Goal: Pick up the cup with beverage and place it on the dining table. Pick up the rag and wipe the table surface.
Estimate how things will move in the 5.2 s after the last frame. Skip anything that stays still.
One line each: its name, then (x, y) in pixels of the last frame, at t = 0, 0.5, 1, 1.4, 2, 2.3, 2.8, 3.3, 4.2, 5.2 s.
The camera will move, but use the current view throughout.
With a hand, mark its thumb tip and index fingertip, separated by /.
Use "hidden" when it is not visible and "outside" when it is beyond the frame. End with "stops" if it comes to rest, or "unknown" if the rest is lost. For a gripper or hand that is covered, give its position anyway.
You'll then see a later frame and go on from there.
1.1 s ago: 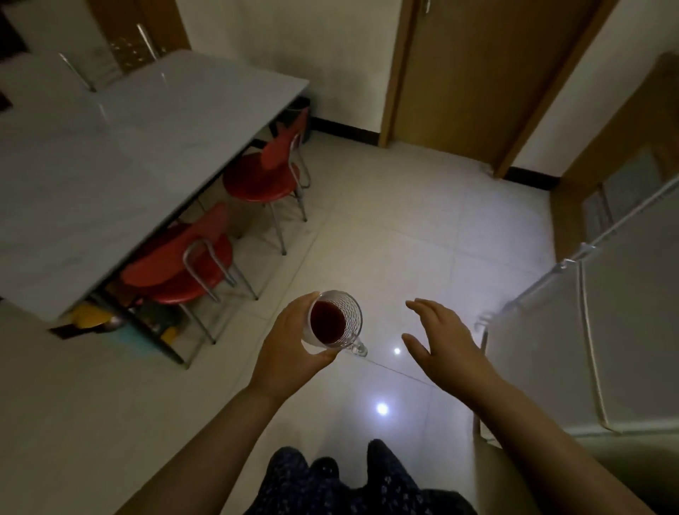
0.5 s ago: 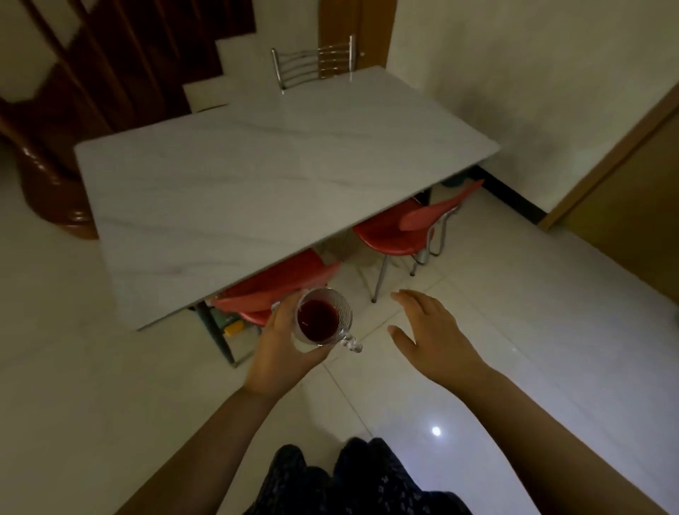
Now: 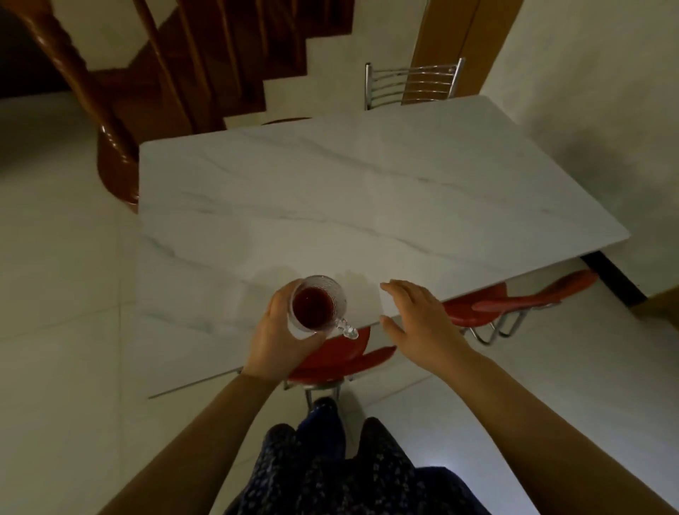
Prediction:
glass mug with red drink: (317, 304) (272, 259) (261, 266) (259, 267) (260, 266) (260, 266) hidden hidden hidden hidden
left hand: (333, 329)/(302, 281) (290, 276)/(260, 248) (278, 280)/(251, 259) (278, 284)/(245, 259) (197, 315)/(162, 300) (138, 431)/(106, 435) unknown
right hand: (382, 315)/(384, 281) (322, 258)/(319, 235) (312, 256)/(310, 233) (309, 257)/(307, 234) (270, 245)/(260, 226) (209, 310)/(193, 304) outside unknown

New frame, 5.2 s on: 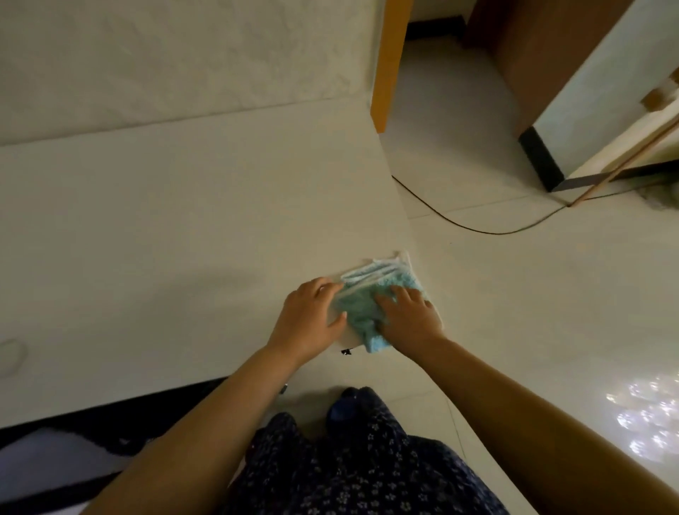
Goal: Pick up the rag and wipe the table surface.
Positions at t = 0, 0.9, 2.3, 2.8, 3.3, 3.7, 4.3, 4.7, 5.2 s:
light blue rag: (378, 301) (246, 301) outside (124, 321) outside outside (120, 352) (159, 338) (383, 299)
left hand: (344, 314)/(338, 286) (127, 362)/(116, 337) outside outside outside outside outside (71, 381)/(72, 344) (260, 344)/(251, 310)
right hand: (372, 321)/(376, 289) (253, 307)/(254, 288) outside (99, 336)/(121, 309) outside outside (107, 373)/(126, 346) (159, 348)/(167, 333) (398, 311)/(403, 289)

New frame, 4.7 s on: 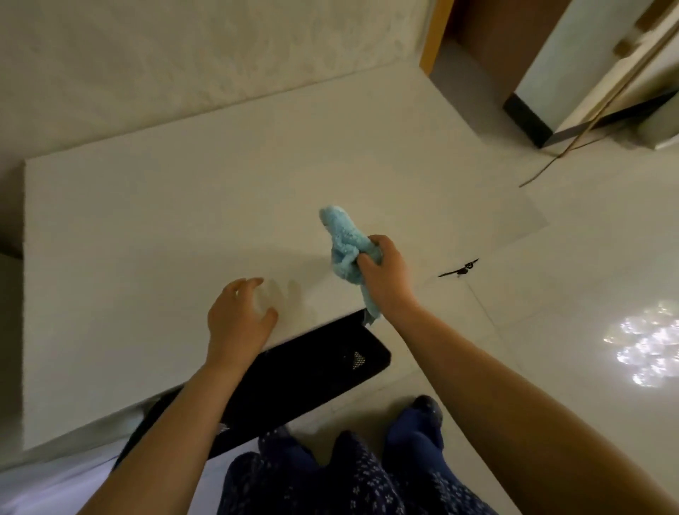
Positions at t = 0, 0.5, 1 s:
light blue rag: (351, 253) (521, 195) (507, 208)
left hand: (271, 311)/(261, 280) (432, 246)/(414, 223) (448, 229)/(432, 212)
right hand: (360, 256)/(361, 245) (540, 198)/(536, 182) (503, 223)/(504, 196)

